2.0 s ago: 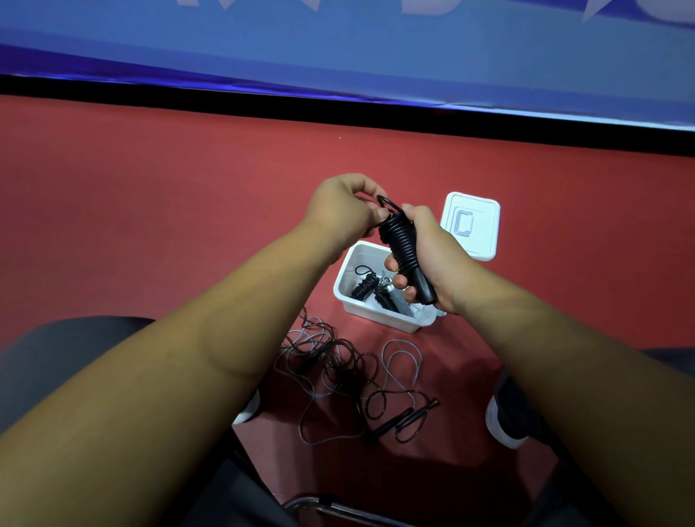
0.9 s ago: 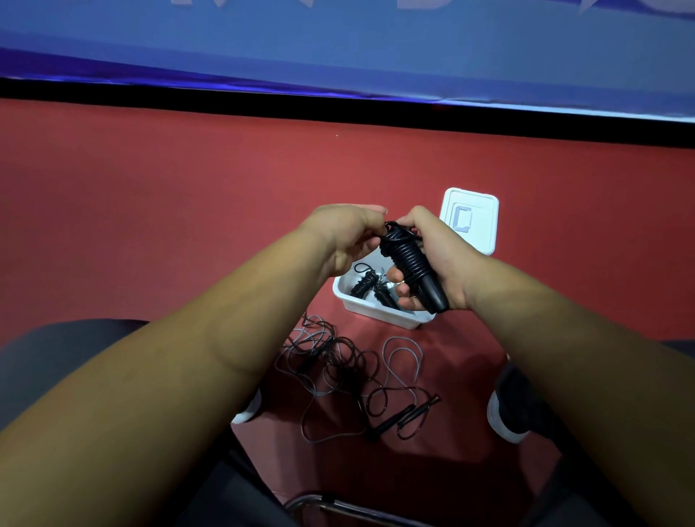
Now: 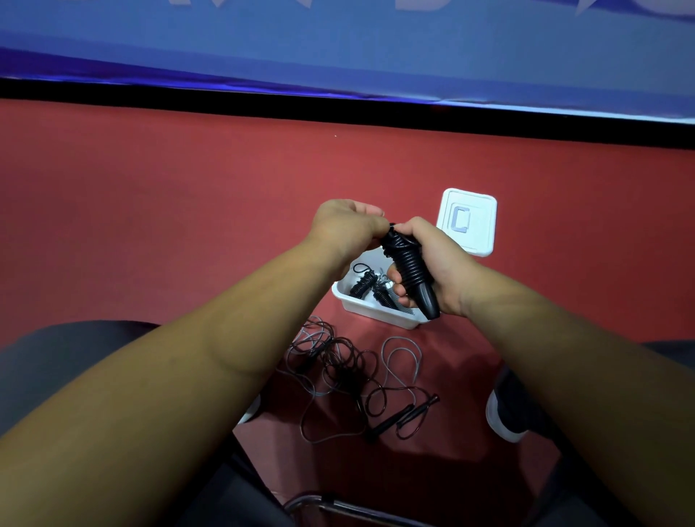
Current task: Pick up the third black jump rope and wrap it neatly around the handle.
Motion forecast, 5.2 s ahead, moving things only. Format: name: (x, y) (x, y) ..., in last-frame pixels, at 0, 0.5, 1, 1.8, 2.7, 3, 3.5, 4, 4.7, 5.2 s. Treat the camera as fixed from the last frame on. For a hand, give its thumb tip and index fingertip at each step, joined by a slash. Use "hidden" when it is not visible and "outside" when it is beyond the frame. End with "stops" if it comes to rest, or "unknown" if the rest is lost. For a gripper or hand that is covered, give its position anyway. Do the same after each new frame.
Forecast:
black jump rope: (410, 266) (417, 259) (418, 264) (413, 246) (410, 250) (417, 249) (414, 248) (407, 255) (418, 232) (419, 235)
left hand: (384, 232)/(380, 220) (389, 227)/(387, 209) (389, 230)/(386, 216) (390, 213)/(389, 215) (396, 207)/(393, 225) (395, 204)/(387, 216) (386, 207)/(383, 203) (381, 212)/(374, 189) (372, 201)/(377, 212) (383, 208)/(376, 224)
right hand: (393, 230)/(389, 258) (399, 219)/(393, 245) (399, 229)/(394, 258) (404, 206)/(390, 235) (402, 205)/(381, 243) (402, 207)/(390, 240) (405, 200)/(393, 239) (393, 203)/(386, 250) (397, 225)/(402, 226) (397, 220)/(411, 221)

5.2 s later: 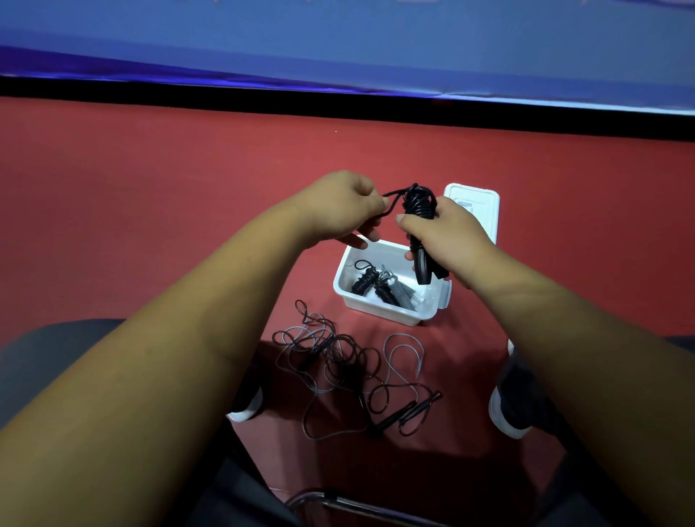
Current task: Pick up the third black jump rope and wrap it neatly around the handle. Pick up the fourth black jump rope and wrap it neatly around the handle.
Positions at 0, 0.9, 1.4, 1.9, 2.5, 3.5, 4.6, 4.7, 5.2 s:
black jump rope: (421, 230) (416, 235) (414, 264) (410, 286) stops
black jump rope: (349, 366) (349, 366) (349, 366) (349, 366) (349, 366) (332, 362) (334, 317) (337, 290) (376, 191)
left hand: (385, 204)/(378, 219) (373, 180)/(370, 200) (364, 226)/(361, 246) (367, 256)/(366, 272) (338, 275)/(340, 291) (290, 353)/(296, 351) (342, 228)/(330, 240) (350, 193)/(336, 209) outside
right hand: (399, 215)/(414, 216) (394, 226)/(424, 228) (402, 253)/(416, 264) (417, 268)/(422, 276) (390, 287)/(383, 298) (332, 332)/(327, 342) (337, 279)/(335, 253) (334, 264)/(337, 228) (354, 127)/(347, 149)

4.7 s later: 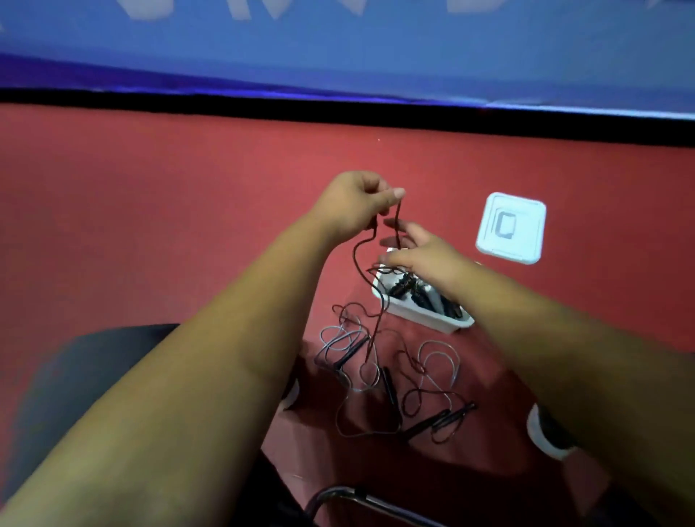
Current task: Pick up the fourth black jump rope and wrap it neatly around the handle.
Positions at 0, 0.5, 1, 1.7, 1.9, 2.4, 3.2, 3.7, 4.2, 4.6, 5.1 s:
black jump rope: (380, 288) (432, 192) (477, 121) (443, 139) (439, 158) (428, 194) (430, 221) (440, 238) (425, 223) stops
left hand: (401, 195)/(386, 210) outside outside (464, 118)/(485, 121) (441, 47)/(468, 49) (364, 28)/(380, 9) (426, 172)/(452, 227) (446, 173)/(460, 183) (370, 139)/(377, 127) (351, 146)/(362, 138) (324, 152)/(327, 139)
right hand: (380, 262)/(383, 228) (416, 132)/(408, 152) outside outside outside/(519, 86) (439, 136)/(401, 190) (490, 123)/(491, 117) (503, 163)/(457, 191) (432, 191)/(403, 235) (427, 167)/(393, 196) (461, 245)/(437, 258)

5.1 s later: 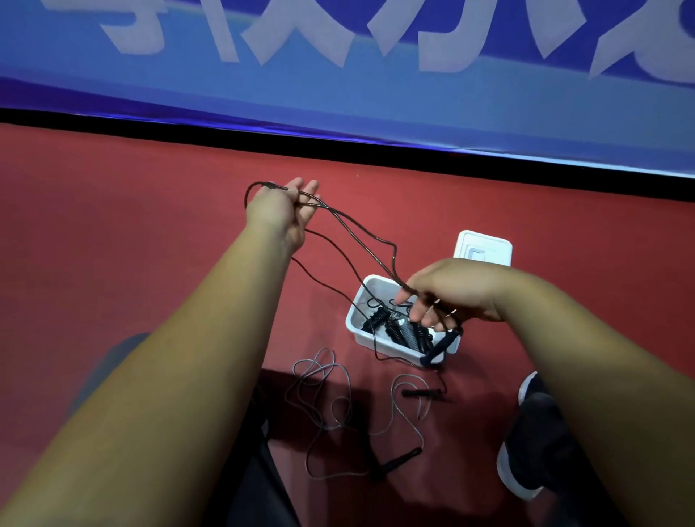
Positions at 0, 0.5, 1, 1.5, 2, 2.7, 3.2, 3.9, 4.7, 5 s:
black jump rope: (389, 272) (414, 270) (426, 283) (424, 286) (428, 283) (417, 299) (436, 287) (430, 275) (426, 256) (428, 250)
left hand: (297, 199)/(300, 186) (330, 206)/(320, 228) (409, 277)/(425, 273) (424, 267)/(430, 269) (401, 239)/(406, 260) (324, 208)/(330, 223) (381, 272)/(390, 256) (396, 241)/(412, 230) (401, 238)/(395, 243) (402, 237)/(409, 237)
right hand: (423, 291)/(401, 303) (418, 242)/(408, 240) (445, 218)/(450, 214) (451, 214)/(422, 257) (428, 228)/(419, 241) (406, 272)/(398, 270) (413, 256)/(405, 259) (411, 282)/(409, 272) (425, 267)/(424, 273) (428, 261)/(427, 264)

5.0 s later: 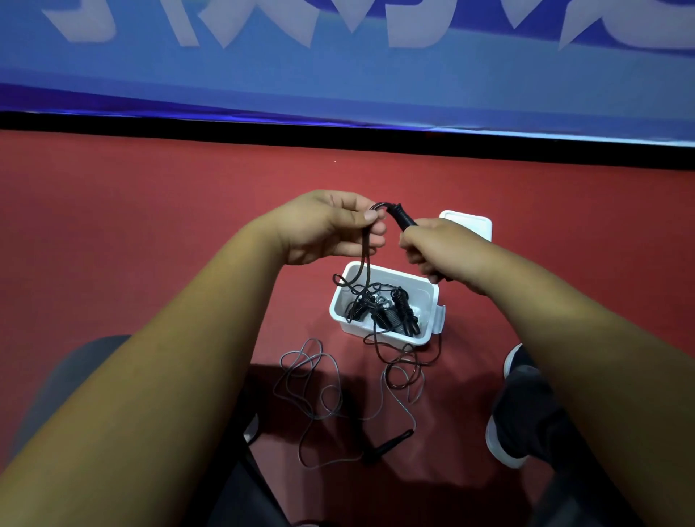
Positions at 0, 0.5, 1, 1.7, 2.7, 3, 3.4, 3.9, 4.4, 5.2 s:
black jump rope: (402, 230) (403, 216) (396, 221) (450, 177) (416, 211) (394, 266) (391, 280) (421, 225) (415, 207) (398, 219)
left hand: (374, 218)/(381, 219) (385, 178)/(389, 186) (380, 170)/(384, 183) (383, 266)/(421, 258) (351, 218)/(352, 220) (370, 227)/(375, 220) (386, 235)/(396, 226) (358, 239)/(364, 245) (381, 240)/(388, 235) (387, 185)/(387, 201)
right hand: (403, 242)/(402, 246) (409, 229)/(382, 217) (370, 233)/(373, 230) (426, 168)/(414, 175) (399, 228)/(389, 230) (393, 296)/(374, 295) (392, 313)/(398, 319) (406, 236)/(408, 234) (400, 209)/(399, 220) (394, 212)/(389, 235)

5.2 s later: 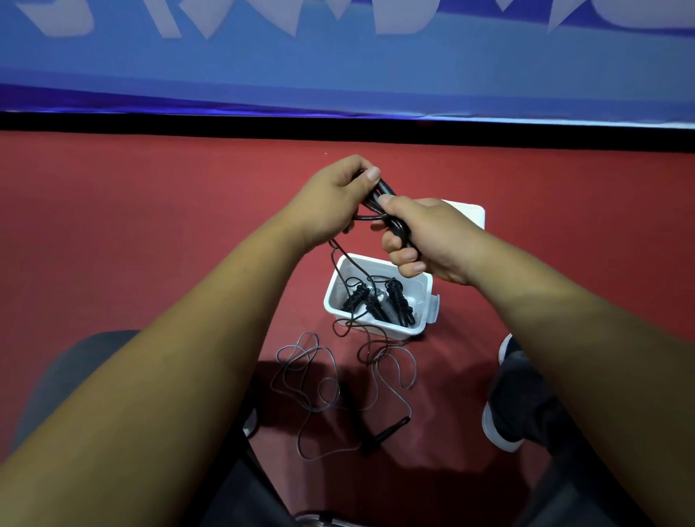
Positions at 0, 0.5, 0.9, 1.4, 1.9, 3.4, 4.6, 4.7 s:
black jump rope: (387, 209) (395, 202) (420, 192) (417, 189) (367, 243) (381, 230) (419, 185) (405, 194)
left hand: (374, 174)/(374, 191) (373, 164)/(373, 181) (367, 239)/(379, 245) (344, 249)/(347, 260) (352, 231)/(358, 233) (338, 221)/(341, 223) (367, 162)/(376, 200) (366, 157)/(373, 181)
right hand: (382, 202)/(378, 225) (385, 213)/(390, 209) (415, 196)/(413, 197) (411, 186)/(415, 197) (375, 262)/(359, 273) (378, 236)/(366, 258) (421, 184)/(423, 196) (407, 193)/(406, 203)

